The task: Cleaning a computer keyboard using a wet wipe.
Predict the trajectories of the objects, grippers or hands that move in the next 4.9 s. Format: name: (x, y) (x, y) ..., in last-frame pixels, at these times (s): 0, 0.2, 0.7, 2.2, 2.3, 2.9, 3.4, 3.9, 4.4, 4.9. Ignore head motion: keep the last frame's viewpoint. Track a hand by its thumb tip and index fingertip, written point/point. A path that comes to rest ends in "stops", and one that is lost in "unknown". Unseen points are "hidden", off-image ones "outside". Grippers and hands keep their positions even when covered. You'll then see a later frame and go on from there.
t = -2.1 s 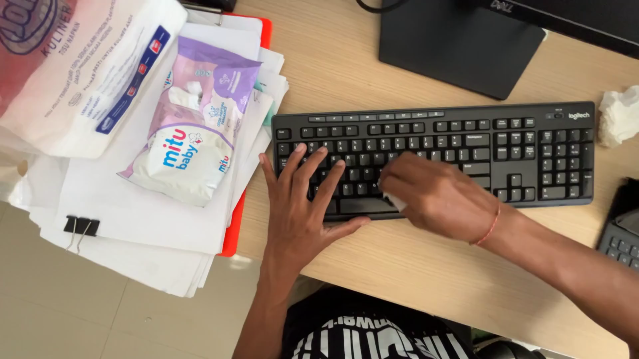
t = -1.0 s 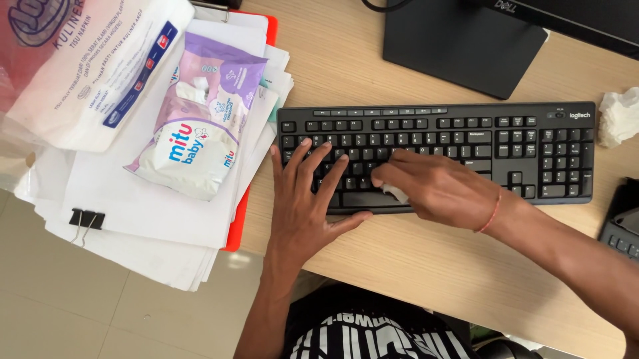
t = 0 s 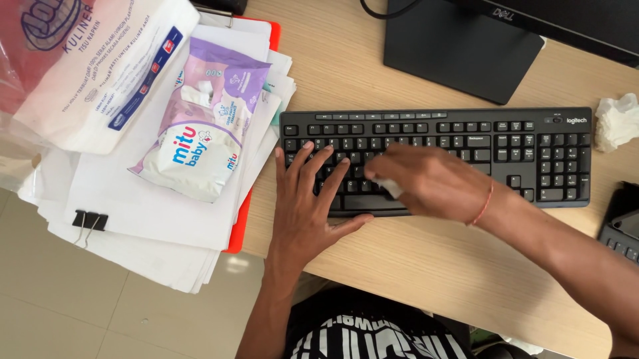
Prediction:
white wet wipe: (388, 185) (386, 184) (388, 180) (412, 167) (406, 177) (387, 181) (430, 180) (416, 187) (418, 186) (423, 186)
left hand: (371, 217)/(346, 162) (370, 216)/(346, 161) (371, 218)/(346, 163) (390, 216)/(369, 166) (390, 215)/(368, 166) (390, 215)/(359, 163) (391, 216)/(360, 158) (390, 214)/(359, 158) (390, 213)/(361, 159) (391, 213)/(363, 161)
right hand: (408, 175)/(376, 172) (401, 170)/(372, 165) (403, 181)/(375, 171) (410, 174)/(392, 153) (416, 186)/(390, 161) (400, 188)/(375, 168) (447, 189)/(415, 169) (437, 186)/(405, 172) (435, 190)/(408, 177) (435, 193)/(406, 182)

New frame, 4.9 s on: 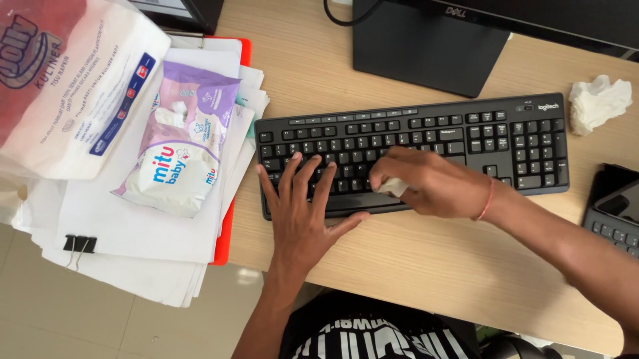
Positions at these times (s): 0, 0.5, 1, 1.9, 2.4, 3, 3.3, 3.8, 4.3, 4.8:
white wet wipe: (393, 186) (423, 162) (394, 194) (391, 193) (429, 152) (430, 145) (431, 154) (411, 139) (394, 147) (399, 139)
left hand: (366, 216)/(332, 167) (375, 216)/(365, 120) (382, 218)/(377, 113) (382, 220)/(376, 114) (377, 222)/(376, 114) (365, 222)/(370, 114) (400, 198)/(396, 138) (384, 148)/(378, 140) (393, 157)/(381, 113) (386, 150)/(383, 128)
right hand: (407, 192)/(376, 184) (419, 174)/(403, 160) (410, 189)/(383, 181) (400, 185)/(373, 175) (427, 168)/(406, 141) (418, 151)/(413, 125) (417, 154)/(410, 133) (422, 132)/(412, 124) (420, 133)/(407, 122) (403, 152)/(408, 124)

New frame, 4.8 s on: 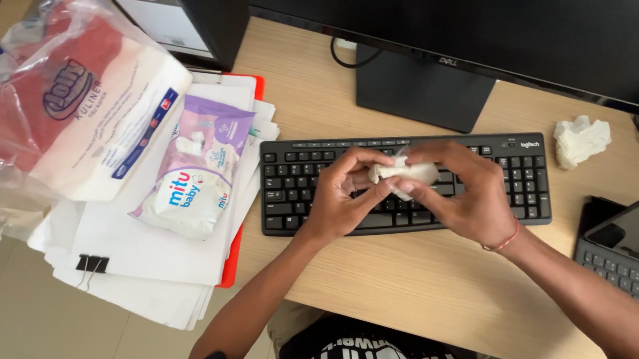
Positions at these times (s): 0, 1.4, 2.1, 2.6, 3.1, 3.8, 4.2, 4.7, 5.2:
white wet wipe: (403, 174) (410, 194) (411, 195) (352, 159) (304, 153) (299, 159) (293, 162) (292, 150) (292, 164)
black Logitech keyboard: (405, 184) (405, 184) (405, 184) (400, 187) (394, 183) stops
left hand: (391, 183)/(389, 163) (409, 204)/(403, 177) (413, 208)/(404, 183) (314, 199)/(284, 165) (323, 216)/(262, 159) (329, 224)/(265, 161) (331, 231)/(261, 159) (335, 238)/(258, 160) (336, 240)/(259, 161)
right hand: (407, 185)/(411, 160) (421, 189)/(417, 176) (431, 179)/(433, 161) (347, 168)/(339, 153) (303, 157)/(320, 154) (305, 165)/(299, 153) (301, 164)/(293, 155) (302, 151)/(293, 140) (303, 164)/(289, 145)

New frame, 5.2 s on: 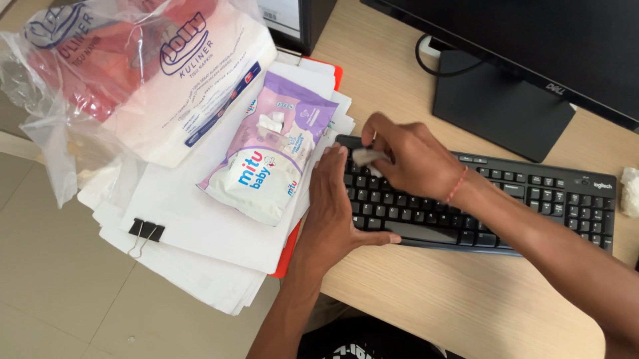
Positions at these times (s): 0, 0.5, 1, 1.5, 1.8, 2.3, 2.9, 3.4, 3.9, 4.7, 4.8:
white wet wipe: (368, 159) (366, 164) (414, 141) (417, 158) (410, 160) (386, 169) (384, 171) (383, 176) (391, 189) (426, 171) (412, 170)
black Logitech keyboard: (468, 197) (471, 199) (474, 205) (477, 206) (477, 207) (476, 207) (479, 209) (480, 211) (479, 212) (484, 211) (485, 212)
left hand: (399, 243)/(340, 150) (400, 245)/(340, 149) (397, 230)/(340, 151) (396, 227)/(355, 156) (396, 228)/(355, 156) stops
right hand: (378, 161)/(371, 139) (378, 167)/(368, 148) (411, 144)/(406, 120) (415, 162)/(407, 139) (408, 163)/(405, 148) (391, 176)/(387, 152) (391, 175)/(387, 157) (390, 184)/(386, 164) (394, 191)/(390, 184) (426, 174)/(422, 154) (416, 172)/(407, 154)

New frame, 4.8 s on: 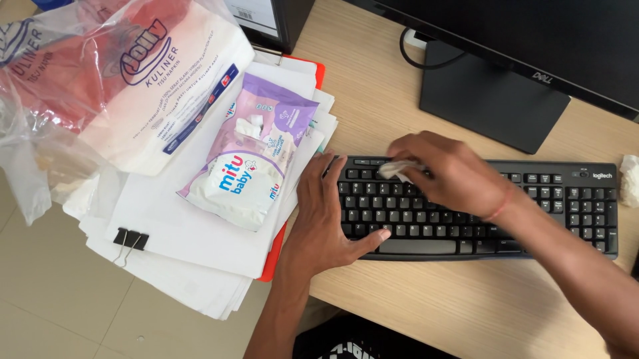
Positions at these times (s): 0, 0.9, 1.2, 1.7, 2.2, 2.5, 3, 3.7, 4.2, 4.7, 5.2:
white wet wipe: (397, 170) (351, 171) (357, 179) (346, 187) (341, 180) (349, 205) (386, 189) (394, 198) (364, 230) (347, 237) (364, 230)
left hand: (386, 233)/(338, 157) (383, 234)/(326, 154) (372, 233)/(319, 152) (369, 234)/(320, 153) (374, 236)/(317, 153) (376, 239)/(312, 155) (386, 249)/(325, 166) (324, 221)/(321, 206) (341, 230)/(334, 222) (331, 239)/(324, 203) (354, 273)/(331, 203)
right hand: (402, 171)/(391, 153) (363, 175)/(347, 158) (358, 185)/(351, 163) (354, 195)/(344, 173) (348, 186)/(343, 169) (353, 210)/(337, 186) (389, 193)/(379, 169) (395, 198)/(379, 191) (368, 225)/(363, 215) (369, 224)/(364, 214) (406, 204)/(401, 198)

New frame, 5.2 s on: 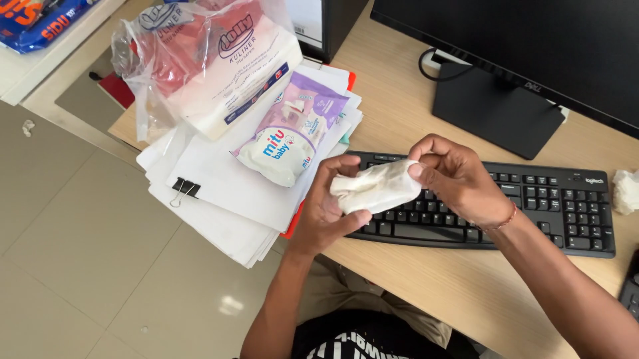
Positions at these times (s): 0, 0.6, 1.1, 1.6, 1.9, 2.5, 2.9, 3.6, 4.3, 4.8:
white wet wipe: (377, 186) (415, 198) (436, 188) (434, 175) (391, 188) (429, 200) (420, 209) (415, 202) (412, 198) (408, 188)
left hand: (367, 215)/(354, 160) (388, 201)/(392, 188) (414, 213)/(410, 200) (415, 196)/(413, 169) (382, 177)/(367, 173) (375, 233)/(372, 227) (405, 196)/(403, 192) (390, 200)/(390, 195) (362, 194)/(360, 192) (393, 228)/(352, 161)
right hand: (412, 170)/(409, 167) (425, 167)/(422, 166) (461, 145)/(459, 139) (460, 149)/(465, 136) (419, 254)/(422, 239) (440, 189)/(437, 177) (416, 209)/(422, 187) (416, 208)/(400, 194) (398, 204)/(395, 195) (399, 193)/(393, 182)

